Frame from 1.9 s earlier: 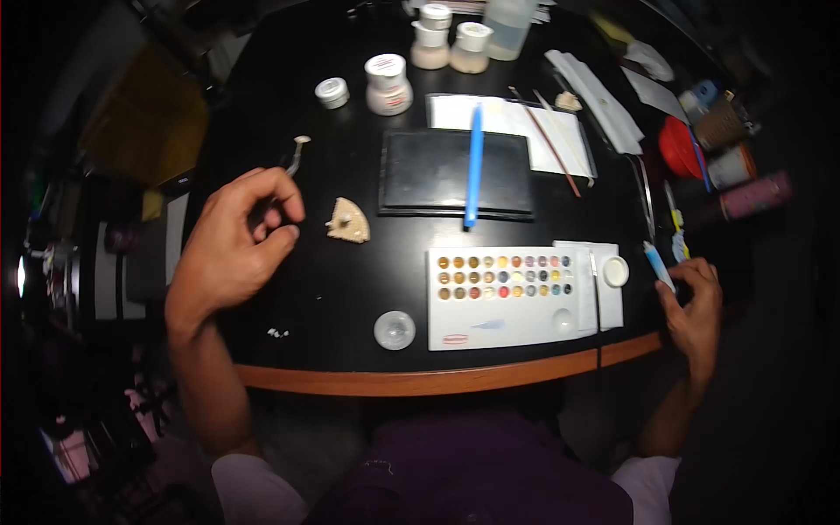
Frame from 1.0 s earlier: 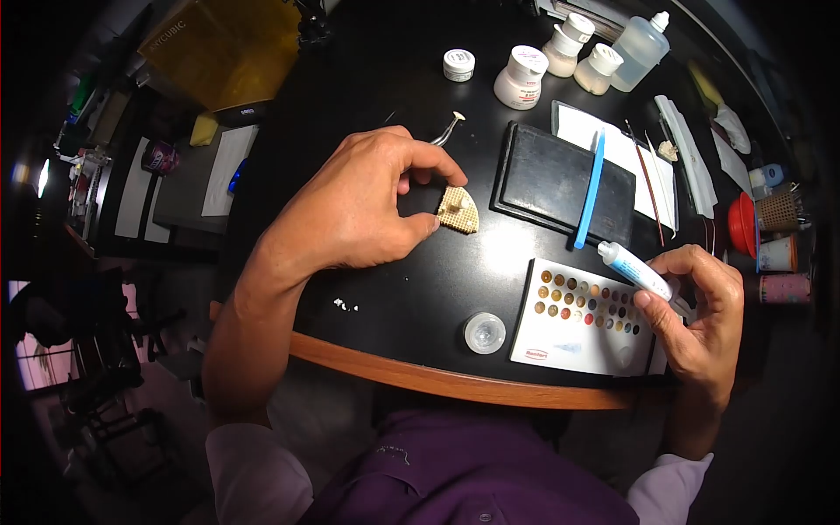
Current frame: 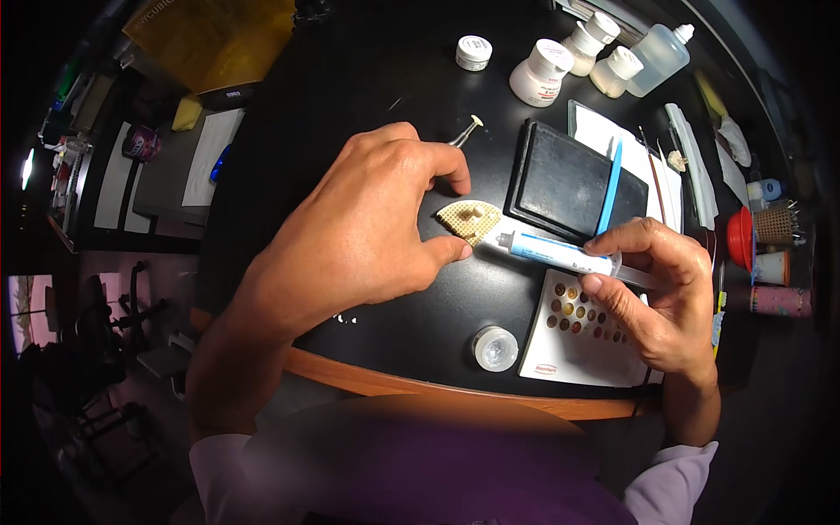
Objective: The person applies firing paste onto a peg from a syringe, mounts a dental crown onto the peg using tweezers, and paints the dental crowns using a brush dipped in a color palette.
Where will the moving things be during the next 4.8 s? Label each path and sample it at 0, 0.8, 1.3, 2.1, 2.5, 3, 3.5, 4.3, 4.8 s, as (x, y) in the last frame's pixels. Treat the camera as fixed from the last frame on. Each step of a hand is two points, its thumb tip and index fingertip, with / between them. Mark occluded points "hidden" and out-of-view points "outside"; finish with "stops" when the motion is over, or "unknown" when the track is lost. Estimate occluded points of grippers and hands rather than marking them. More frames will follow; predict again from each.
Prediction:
white and blue firing paste syringe: (567, 257) (540, 249) (539, 249) (541, 250) (541, 252) (545, 249) (543, 250) (634, 253) (717, 346)
beige honeycomb firing tray with pegs: (469, 219) (472, 218) (471, 217) (471, 217) (470, 217) (469, 216) (469, 216) (470, 219) (486, 229)
left hand: (451, 245)/(447, 194) (460, 247)/(455, 205) (462, 246)/(453, 204) (461, 245)/(454, 204) (462, 244)/(455, 204) (462, 246)/(457, 203) (463, 245)/(459, 205) (458, 244)/(457, 192) (424, 216)/(436, 188)
right hand: (584, 285)/(593, 259) (565, 273)/(581, 263) (563, 273)/(581, 265) (567, 272)/(582, 267) (565, 273)/(580, 267) (570, 270)/(586, 265) (567, 271)/(581, 263) (653, 269)/(670, 273) (712, 361)/(720, 356)

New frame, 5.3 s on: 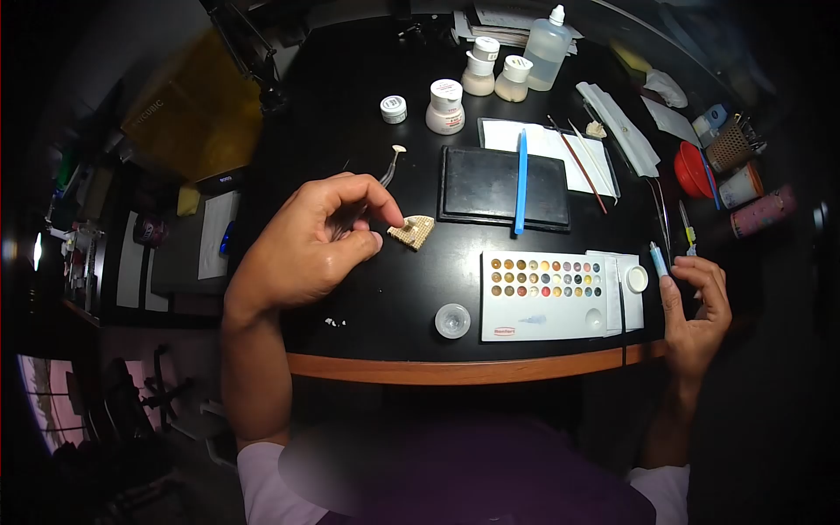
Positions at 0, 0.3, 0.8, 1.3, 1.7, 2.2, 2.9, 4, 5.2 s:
beige honeycomb firing tray with pegs: (413, 232) (413, 232) (413, 232) (413, 232) (413, 232) (409, 233) (409, 235) (438, 232) (454, 236)
metal tweezers: (367, 203) (402, 222) (431, 217) (477, 209) (549, 206) (551, 192) (562, 185) (530, 213) (501, 232)
small white dental crown: (399, 148) (436, 163) (416, 122) (471, 98) (516, 125) (524, 127) (550, 121) (506, 172) (466, 209)
left hand: (373, 242)/(390, 229) (383, 250)/(420, 246) (433, 236)/(437, 244) (419, 228)/(425, 220) (388, 247)/(413, 191) (400, 250)/(417, 200) (398, 260)/(424, 207) (443, 268)/(442, 212) (458, 274)/(456, 213)
right hand: (666, 282)/(673, 273) (503, 326)/(509, 321) (440, 286)/(451, 295) (469, 243)/(466, 249) (562, 235)/(551, 224) (570, 212)/(553, 214) (581, 202)/(561, 208) (546, 224)/(526, 248) (511, 251)/(510, 274)

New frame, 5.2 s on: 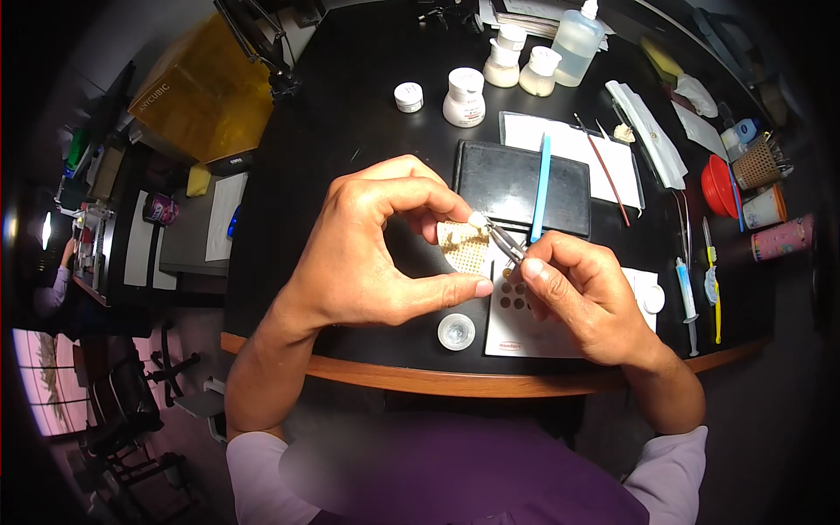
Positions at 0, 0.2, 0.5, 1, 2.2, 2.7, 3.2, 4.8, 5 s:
right hand: (524, 268)/(520, 291) (524, 268)/(520, 291) (522, 268)/(521, 292) (522, 268)/(521, 292) (523, 266)/(526, 297) (523, 267)/(528, 300) (522, 266)/(533, 302) stops

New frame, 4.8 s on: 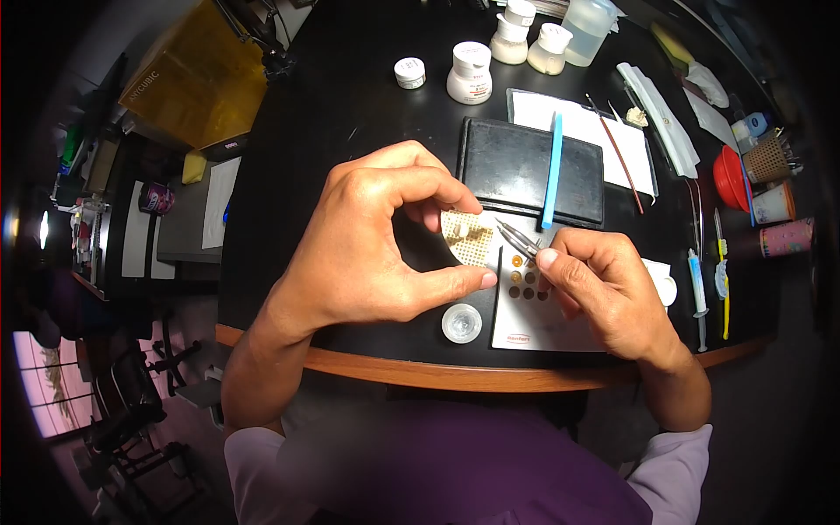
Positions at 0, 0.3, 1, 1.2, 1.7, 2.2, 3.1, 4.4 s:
metal tweezers: (526, 244) (525, 244) (525, 244) (526, 244) (594, 222) (706, 299) (686, 304) hidden
small white dental crown: (487, 219) (487, 219) (488, 219) (487, 219) (478, 219) (462, 217) (476, 231) (482, 239)
thin black paintbrush: hidden hidden hidden hidden (644, 334) (644, 334) (644, 334) (600, 296)
right hand: (537, 255)/(548, 297) (535, 256)/(547, 296) (535, 256)/(547, 296) (532, 259)/(547, 299) (613, 233)/(601, 253) (711, 316)/(709, 318) (691, 328)/(698, 318) (609, 324)/(617, 309)

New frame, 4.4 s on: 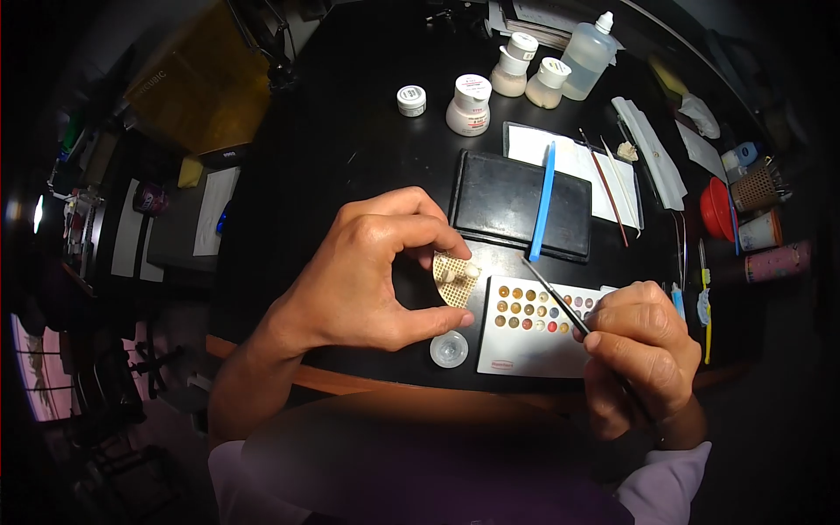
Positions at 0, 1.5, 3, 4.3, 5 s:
thin black paintbrush: (581, 328) (543, 344) stops
right hand: (588, 355)/(596, 342) (534, 372)/(534, 350) (531, 370)/(531, 352) (528, 376)/(529, 354) (527, 380)/(528, 358)

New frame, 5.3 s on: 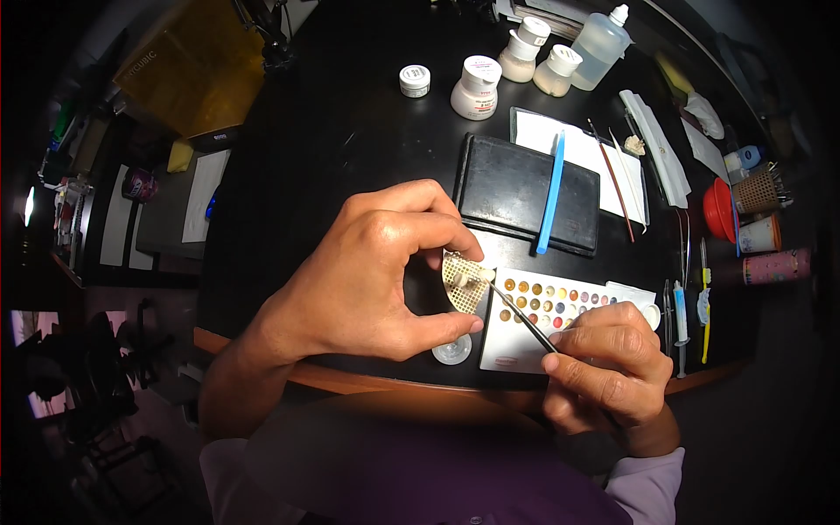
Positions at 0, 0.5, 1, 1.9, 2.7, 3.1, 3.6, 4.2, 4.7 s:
beige honeycomb firing tray with pegs: (464, 280) (463, 278) (473, 287) (491, 303) (511, 310) (511, 316) (499, 299) stops
small white dental crown: (486, 274) (486, 272) (494, 279) (511, 292) (525, 290) (519, 298) (501, 280) stops
thin black paintbrush: (553, 349) (554, 344) (554, 342) (582, 299) (593, 284) (596, 281) (608, 311) (601, 343) (601, 348)
right hand: (539, 381)/(544, 360) (543, 375)/(547, 354) (544, 375)/(547, 353) (526, 321)/(544, 287) (543, 308)/(555, 277) (544, 308)/(556, 273) (617, 328)/(602, 290) (598, 354)/(591, 335) (602, 360)/(592, 341)

